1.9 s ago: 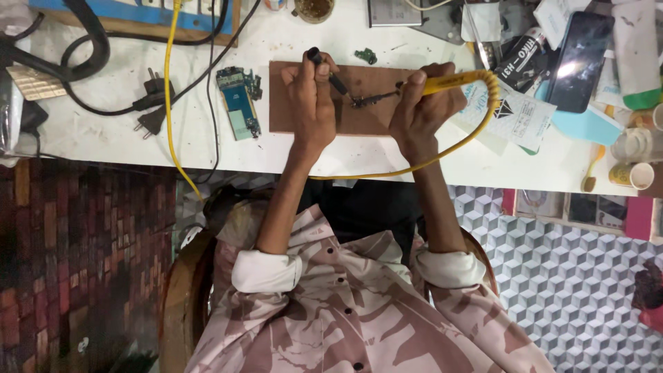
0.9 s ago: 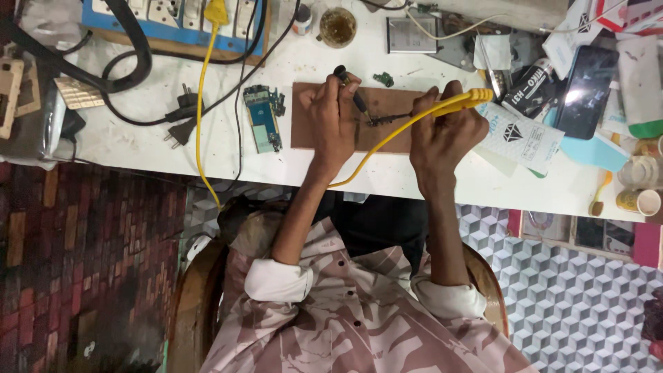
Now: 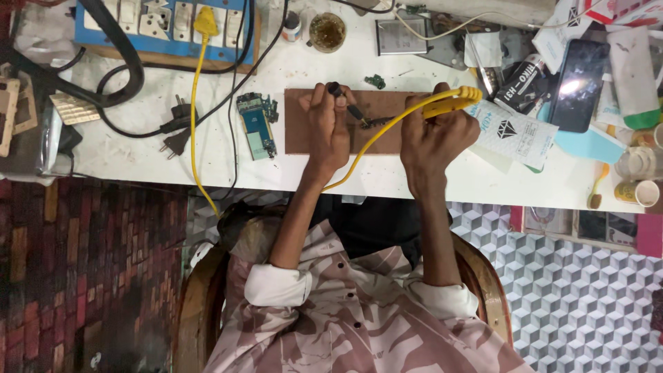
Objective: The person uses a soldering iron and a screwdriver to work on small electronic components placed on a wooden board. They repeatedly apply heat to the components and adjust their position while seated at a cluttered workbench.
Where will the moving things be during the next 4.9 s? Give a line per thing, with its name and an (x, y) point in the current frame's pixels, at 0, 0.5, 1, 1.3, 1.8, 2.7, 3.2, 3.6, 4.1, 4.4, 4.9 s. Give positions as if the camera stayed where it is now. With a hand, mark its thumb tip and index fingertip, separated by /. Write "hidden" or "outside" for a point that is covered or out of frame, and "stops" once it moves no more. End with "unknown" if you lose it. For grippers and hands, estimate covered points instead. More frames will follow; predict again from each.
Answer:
yellow soldering iron: (427, 111) (431, 109) (432, 94) (437, 90) (432, 90) (417, 48) (418, 57) (411, 74) (365, 68) (367, 61) (390, 86)
black and yellow screwdriver: (349, 106) (349, 103) (349, 102) (349, 106) (349, 104) (344, 104) (340, 103) (331, 95) (289, 85) (307, 88) (317, 90)
left hand: (339, 95)/(351, 99) (337, 106)/(349, 94) (337, 107)/(348, 96) (338, 105)/(347, 97) (334, 107)/(346, 99) (337, 91)/(342, 90) (332, 87)/(330, 97) (318, 87)/(328, 91) (272, 76)/(286, 77) (298, 87)/(309, 82) (310, 83)/(316, 83)
right hand: (412, 97)/(415, 108) (419, 95)/(424, 114) (420, 84)/(429, 103) (428, 79)/(438, 97) (423, 77)/(432, 93) (422, 47)/(415, 57) (415, 59)/(412, 62) (401, 69)/(411, 59) (369, 90)/(368, 75) (373, 110)/(366, 74) (378, 114)/(385, 87)

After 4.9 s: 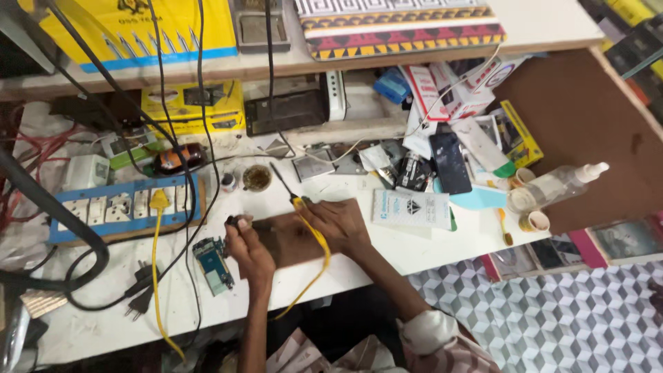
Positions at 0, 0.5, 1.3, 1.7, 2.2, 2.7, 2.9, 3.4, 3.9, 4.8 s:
yellow soldering iron: (298, 203) (426, 311) (370, 317) (362, 317) (363, 294) (349, 253) (353, 279) (495, 331) (437, 244) (300, 183)
black and yellow screwdriver: (249, 225) (247, 220) (259, 218) (262, 221) (264, 219) (264, 219) (267, 220) (259, 217) (256, 213) (253, 225)
left hand: (241, 222)/(248, 220) (236, 218)/(245, 218) (247, 214)/(256, 214) (248, 214)/(257, 214) (253, 215)/(259, 215) (254, 213)/(261, 215) (253, 213)/(259, 213) (246, 211)/(257, 217) (241, 212)/(252, 214) (240, 225)/(251, 222)
right hand: (300, 224)/(294, 206) (407, 310)/(418, 313) (357, 325)/(362, 306) (348, 326)/(350, 320) (353, 304)/(357, 303) (350, 270)/(344, 263) (347, 292)/(344, 289) (454, 332)/(465, 311) (479, 289)/(459, 257) (314, 185)/(302, 183)

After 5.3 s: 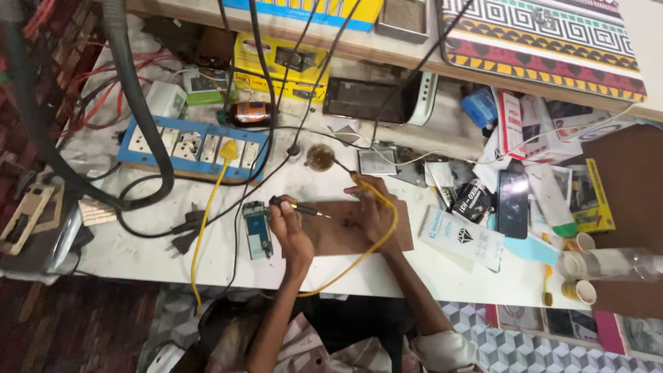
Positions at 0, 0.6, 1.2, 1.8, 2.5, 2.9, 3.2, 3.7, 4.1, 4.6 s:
yellow soldering iron: (358, 181) (357, 189) (361, 190) (366, 199) (358, 193) (363, 196) (354, 195) (355, 201) (389, 255) (413, 228)
black and yellow screwdriver: (300, 207) (303, 207) (304, 201) (318, 200) (316, 204) (322, 206) (318, 204) (314, 212) (310, 202) (320, 203)
left hand: (286, 204)/(297, 207) (291, 200)/(299, 201) (299, 195)/(304, 197) (312, 196)/(315, 196) (310, 197)/(316, 202) (311, 199)/(316, 202) (311, 195)/(317, 199) (309, 202)/(315, 205) (302, 196)/(309, 200) (305, 194)/(314, 197)
right hand: (368, 187)/(359, 178) (362, 200)/(356, 190) (361, 197)/(354, 181) (360, 207)/(356, 191) (353, 206)/(354, 194) (349, 211)/(355, 195) (346, 211)/(350, 196) (352, 219)/(350, 198) (388, 254)/(384, 253) (457, 235)/(432, 237)

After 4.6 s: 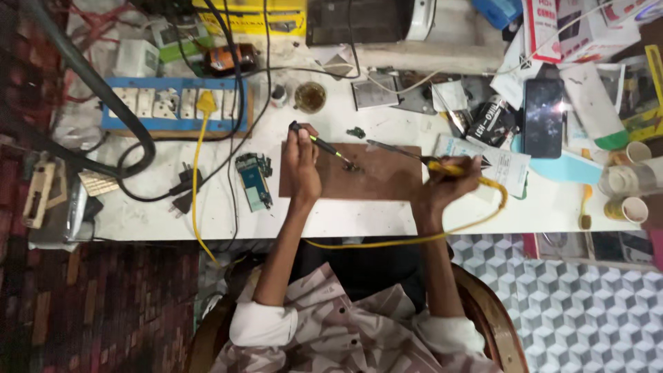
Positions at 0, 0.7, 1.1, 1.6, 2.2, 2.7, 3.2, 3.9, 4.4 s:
yellow soldering iron: (432, 163) (423, 174) (423, 172) (419, 173) (421, 169) (419, 171) (413, 172) (423, 168) (421, 162)
right hand: (485, 167)/(454, 172) (465, 160)/(447, 177) (461, 160)/(447, 168) (457, 158)/(447, 166) (464, 154)/(439, 169) (460, 155)/(440, 167) (451, 158)/(433, 170) (471, 162)/(433, 168) (467, 158)/(432, 165)

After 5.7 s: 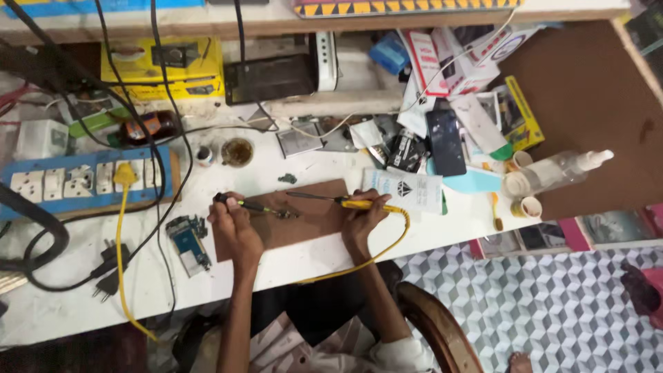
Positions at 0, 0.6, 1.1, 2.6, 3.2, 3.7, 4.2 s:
yellow soldering iron: (345, 202) (349, 201) (352, 203) (344, 196) (341, 200) (326, 190) (305, 196)
left hand: (232, 199)/(243, 204) (215, 209)/(229, 208) (212, 209)/(227, 210) (227, 203)/(237, 207) (231, 206)/(237, 205) stops
right hand: (391, 201)/(359, 202) (391, 196)/(362, 203) (394, 200)/(365, 205) (387, 179)/(360, 198) (378, 177)/(356, 197) (349, 156)/(342, 173) (286, 180)/(296, 200)

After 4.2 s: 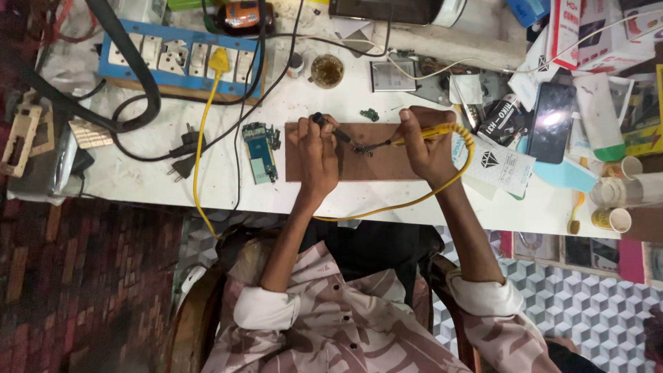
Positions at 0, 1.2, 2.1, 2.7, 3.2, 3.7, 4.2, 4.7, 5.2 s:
yellow soldering iron: (412, 137) (406, 131) (405, 131) (403, 130) (403, 134) (402, 143) (420, 153) (438, 147) (386, 87)
left hand: (326, 124)/(334, 125) (323, 126)/(331, 129) (333, 140)/(340, 128) (329, 132)/(333, 130) (328, 145)/(327, 127) (333, 140)/(333, 131) (329, 130)/(332, 130) stops
right hand: (402, 112)/(399, 137) (407, 97)/(402, 126) (394, 107)/(400, 133) (391, 124)/(403, 127) (389, 126)/(403, 124) (391, 149)/(395, 147) (406, 150)/(410, 148) (470, 150)/(453, 150) (403, 91)/(399, 89)

